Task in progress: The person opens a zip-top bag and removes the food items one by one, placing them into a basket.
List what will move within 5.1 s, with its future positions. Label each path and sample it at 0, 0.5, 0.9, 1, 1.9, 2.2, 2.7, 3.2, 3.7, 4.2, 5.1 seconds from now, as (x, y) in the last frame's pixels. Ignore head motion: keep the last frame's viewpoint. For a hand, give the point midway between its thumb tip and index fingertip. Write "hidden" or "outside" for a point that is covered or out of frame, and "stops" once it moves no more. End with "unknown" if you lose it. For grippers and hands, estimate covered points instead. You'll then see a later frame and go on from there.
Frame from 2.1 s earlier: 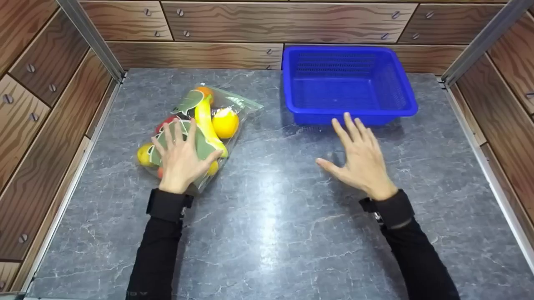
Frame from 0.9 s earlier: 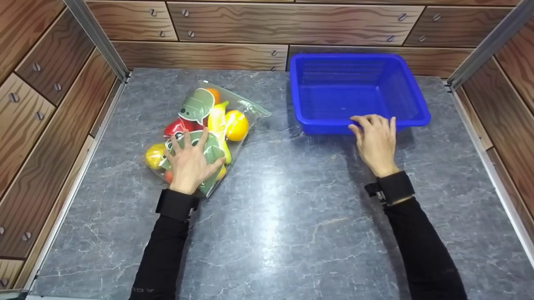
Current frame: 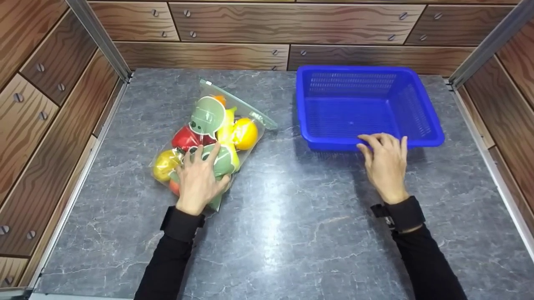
clear zip-top bag of produce: (212, 144) (213, 152) (214, 157) (214, 158) (214, 158) (214, 158) (215, 154) (219, 151) (223, 152) (221, 152) (219, 154)
blue plastic basket: (365, 108) (369, 120) (370, 123) stops
small orange tangerine: (219, 103) (222, 110) (222, 114) (223, 115) (222, 115) (223, 115) (230, 115) (250, 119) (267, 130) (267, 131) (260, 136)
round yellow-orange citrus fruit: (244, 134) (248, 143) (249, 148) (250, 149) (249, 147) (248, 146) (251, 152) (252, 165) (245, 174) (247, 173) (225, 174)
left hand: (234, 164) (235, 175) (236, 180) (235, 180) (218, 191) (217, 189) (218, 188) (201, 176) (206, 168) (249, 182) (261, 185)
right hand: (363, 145) (367, 160) (368, 163) (362, 162) (254, 156) (249, 153) (254, 158) (259, 169) (265, 172) (288, 160) (270, 166)

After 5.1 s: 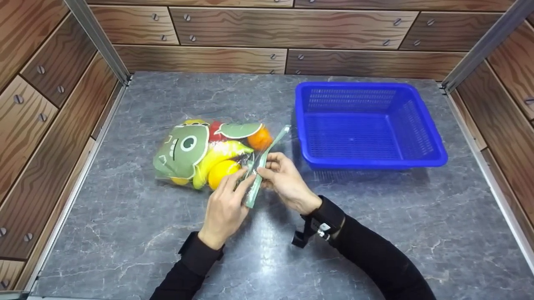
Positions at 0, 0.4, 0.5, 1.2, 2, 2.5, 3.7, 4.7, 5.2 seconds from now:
clear zip-top bag of produce: (219, 155) (222, 158) (222, 158) (233, 168) (294, 180) (292, 177) (274, 189) (283, 184) (284, 183)
small orange tangerine: (259, 137) (262, 139) (261, 142) (267, 153) (339, 170) (326, 165) hidden (292, 166) (292, 163)
dark purple eggplant: hidden hidden hidden (237, 157) (304, 181) (294, 175) (297, 194) (289, 192) (282, 181)
round yellow-orange citrus fruit: (224, 175) (222, 174) (210, 172) (208, 190) (257, 191) (256, 185) (244, 180) (251, 200) (250, 192)
left hand: (260, 186) (252, 181) (242, 176) (227, 171) (245, 148) (252, 134) (331, 159) (298, 149) (265, 150)
right hand: (269, 167) (270, 165) (275, 163) (301, 146) (380, 145) (369, 139) (331, 157) (349, 150) (356, 150)

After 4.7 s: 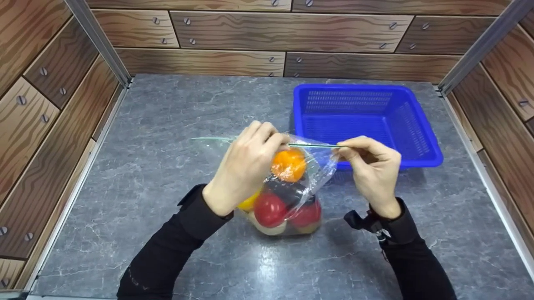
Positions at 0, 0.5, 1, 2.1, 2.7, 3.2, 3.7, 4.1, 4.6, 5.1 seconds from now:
clear zip-top bag of produce: (279, 183) (280, 182) (280, 183) (279, 183) (277, 183) (276, 184) (264, 170) (269, 175) (272, 181) (273, 181)
small orange tangerine: (289, 165) (289, 162) (288, 162) (288, 162) (285, 165) (276, 159) (265, 157) (262, 161) stops
dark purple eggplant: (285, 191) (279, 180) (278, 180) (278, 182) (274, 185) (266, 187) (262, 178) (263, 187) stops
left hand: (295, 149) (262, 150) (241, 148) (262, 142) (265, 144) (256, 137) (231, 123) (246, 128) (256, 137) (260, 143)
right hand: (344, 150) (352, 150) (354, 149) (356, 150) (331, 162) (272, 172) (292, 163) (311, 207) (274, 177) (265, 169)

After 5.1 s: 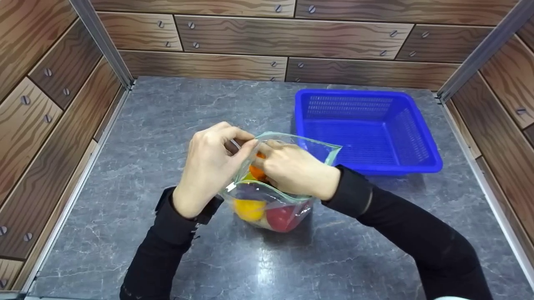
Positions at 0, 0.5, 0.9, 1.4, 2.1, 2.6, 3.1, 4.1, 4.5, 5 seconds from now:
small orange tangerine: (261, 167) (262, 167) (292, 165) (358, 127) (327, 117) (320, 123) stops
left hand: (264, 147) (264, 150) (258, 145) (252, 143) (253, 144) (254, 144) stops
right hand: (267, 172) (272, 164) (297, 169) (363, 135) (330, 124) (324, 128) (326, 129) (300, 152) (277, 189) (272, 197)

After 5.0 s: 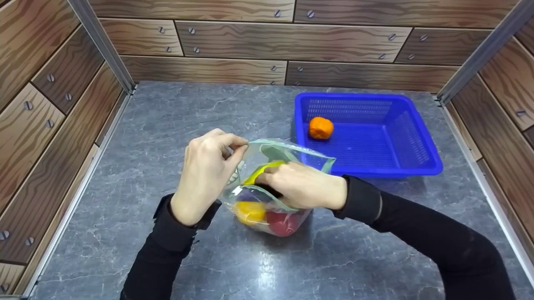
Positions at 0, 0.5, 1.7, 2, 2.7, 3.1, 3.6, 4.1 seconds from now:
dark purple eggplant: (267, 192) (273, 176) (363, 87) (349, 104) (353, 132) (355, 128) (355, 128) (363, 132)
right hand: (272, 200) (279, 183) (358, 93) (350, 107) (352, 138) (362, 139) (358, 134) (339, 118)

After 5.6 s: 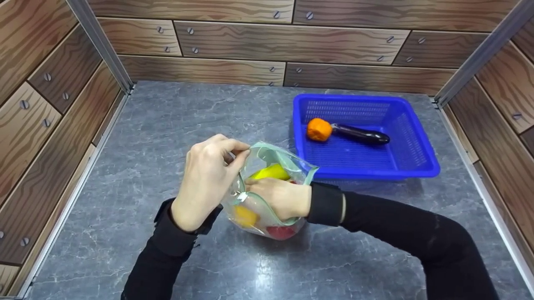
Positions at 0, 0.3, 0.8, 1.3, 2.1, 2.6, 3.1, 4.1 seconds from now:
round yellow-orange citrus fruit: (248, 211) (248, 211) (256, 200) (306, 161) (332, 139) (325, 158) (338, 160) (319, 151)
right hand: (254, 214) (254, 214) (261, 200) (305, 174) (331, 144) (324, 148) (337, 164) (323, 152)

